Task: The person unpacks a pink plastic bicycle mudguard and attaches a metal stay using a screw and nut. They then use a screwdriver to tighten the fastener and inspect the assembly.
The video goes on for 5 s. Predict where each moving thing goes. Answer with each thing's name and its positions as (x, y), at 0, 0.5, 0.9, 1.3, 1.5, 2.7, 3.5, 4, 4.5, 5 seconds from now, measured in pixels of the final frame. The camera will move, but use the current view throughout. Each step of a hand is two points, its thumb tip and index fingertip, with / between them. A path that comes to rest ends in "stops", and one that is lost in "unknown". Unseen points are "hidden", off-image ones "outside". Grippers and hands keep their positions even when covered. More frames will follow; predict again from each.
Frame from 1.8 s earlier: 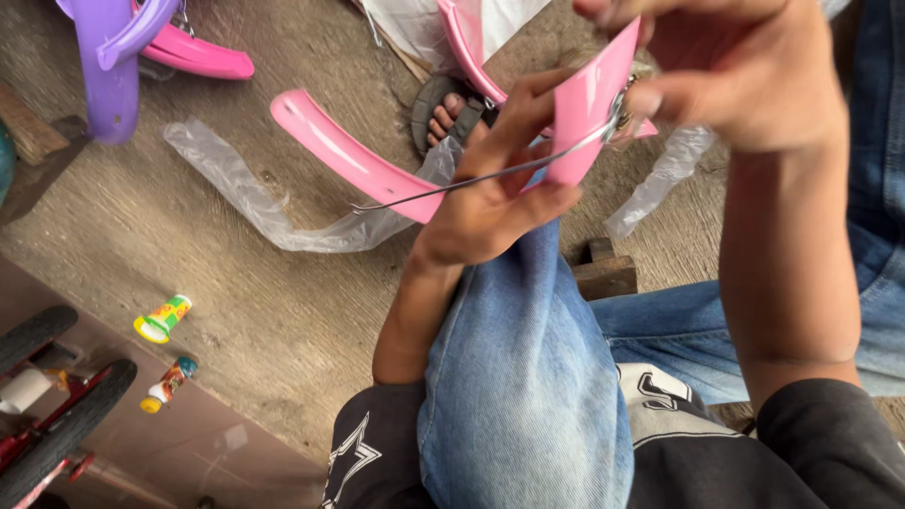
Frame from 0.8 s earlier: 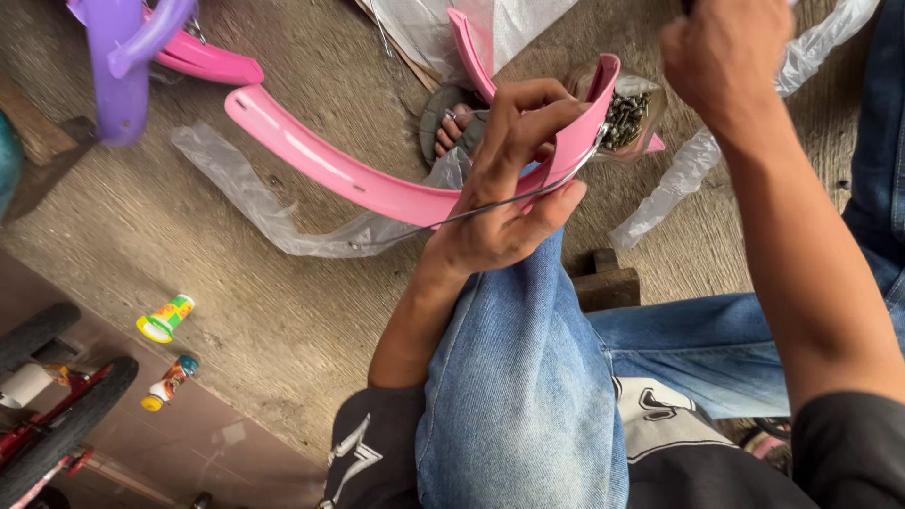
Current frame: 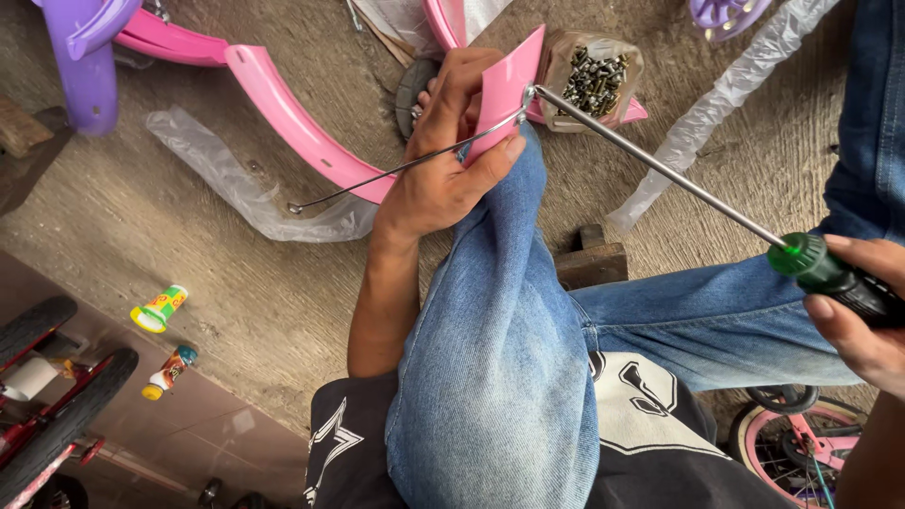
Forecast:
pink mudguard with wire stay: (365, 180) (361, 178) (329, 174) (331, 170) (342, 168) (338, 201) (338, 215) (344, 224) (331, 233) (327, 236)
green-handled screwdriver: (749, 229) (744, 223) (769, 210) (755, 236) (740, 229) (713, 262) (703, 263) (706, 279) (702, 288) (698, 276)
left hand: (517, 142)/(503, 74) (512, 135)/(499, 78) (524, 149)/(518, 85) (533, 157)/(530, 99) (538, 152)/(540, 97) (513, 188)/(523, 149) (528, 213)/(535, 176) (533, 215)/(537, 180) (522, 211)/(530, 169) (521, 203)/(522, 156)
right hand: (813, 296)/(839, 251) (801, 287)/(836, 241) (825, 275)/(850, 247) (810, 305)/(843, 266) (857, 277)/(826, 252) (785, 311)/(809, 271) (814, 303)/(791, 281) (778, 336)/(787, 291) (784, 349)/(758, 306) (800, 288)/(747, 292)

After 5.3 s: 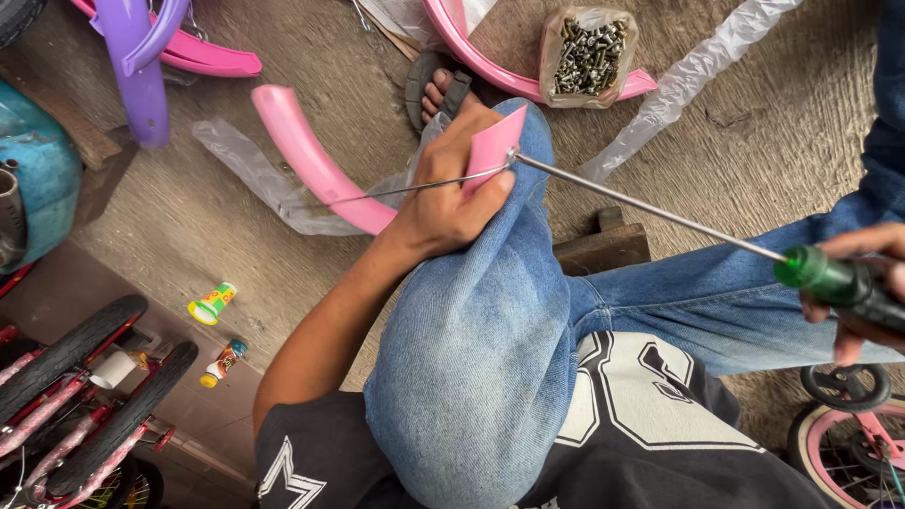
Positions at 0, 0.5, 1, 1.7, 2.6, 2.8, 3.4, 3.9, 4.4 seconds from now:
pink mudguard with wire stay: (368, 213) (383, 205) (379, 208) (381, 207) (372, 222) (361, 224) (361, 224) (363, 224) (330, 190)
green-handled screwdriver: (742, 245) (737, 270) (736, 274) (738, 288) (721, 273) (716, 262) (714, 265) (704, 270) (764, 206)
left hand: (506, 172)/(509, 143) (490, 165)/(512, 128) (493, 167)/(513, 131) (505, 168)/(522, 138) (509, 161)/(515, 136) (512, 162)/(519, 126) (510, 163)/(514, 130) (509, 164)/(520, 134) (538, 189)/(504, 151)
right hand: (866, 264)/(806, 255) (838, 334)/(823, 281) (839, 338)/(825, 286) (825, 358)/(833, 308) (794, 345)/(814, 284) (823, 326)/(771, 283) (828, 283)/(776, 289) (825, 300)/(764, 302) (870, 246)/(817, 229)

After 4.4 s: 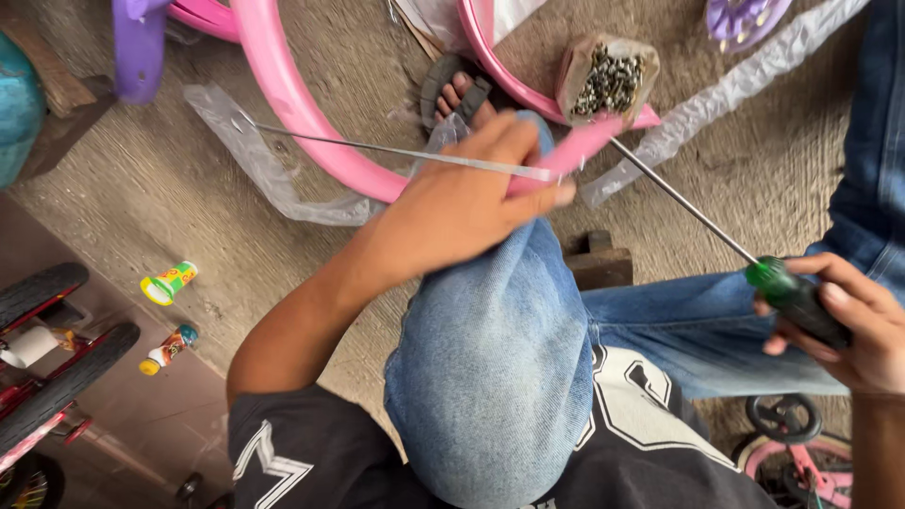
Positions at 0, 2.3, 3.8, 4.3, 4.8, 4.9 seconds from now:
green-handled screwdriver: (735, 246) (679, 231) (653, 28) stops
pink plastic mudguard: (509, 82) (509, 82) (512, 101) (481, 70) (391, 109) (397, 116)
U-shaped metal stay: hidden hidden hidden (536, 14) (719, 80) (699, 47)
left hand: (564, 196)/(531, 157) outside (497, 72)/(472, 56) (474, 77)/(473, 63) (311, 57)/(324, 77) (298, 55)/(311, 82)
right hand: (829, 289)/(785, 271) (753, 273)/(731, 244) unknown

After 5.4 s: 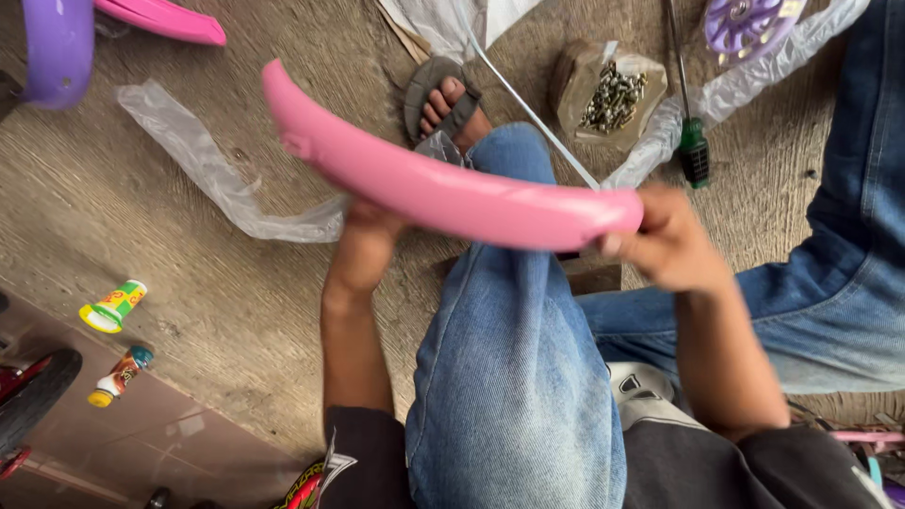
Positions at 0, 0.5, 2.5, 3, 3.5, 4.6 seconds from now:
pink plastic mudguard: (452, 198) (517, 164) (473, 122) (476, 121) (507, 131) (518, 112)
U-shaped metal stay: (526, 109) (447, 77) hidden hidden hidden hidden
left hand: (419, 184)/(426, 171) (573, 203)/(525, 122) (495, 119)/(493, 90) (496, 115)/(496, 94) (517, 126)/(535, 95) (514, 112)/(528, 105)
right hand: (604, 247)/(595, 236) (601, 157)/(585, 150) unknown

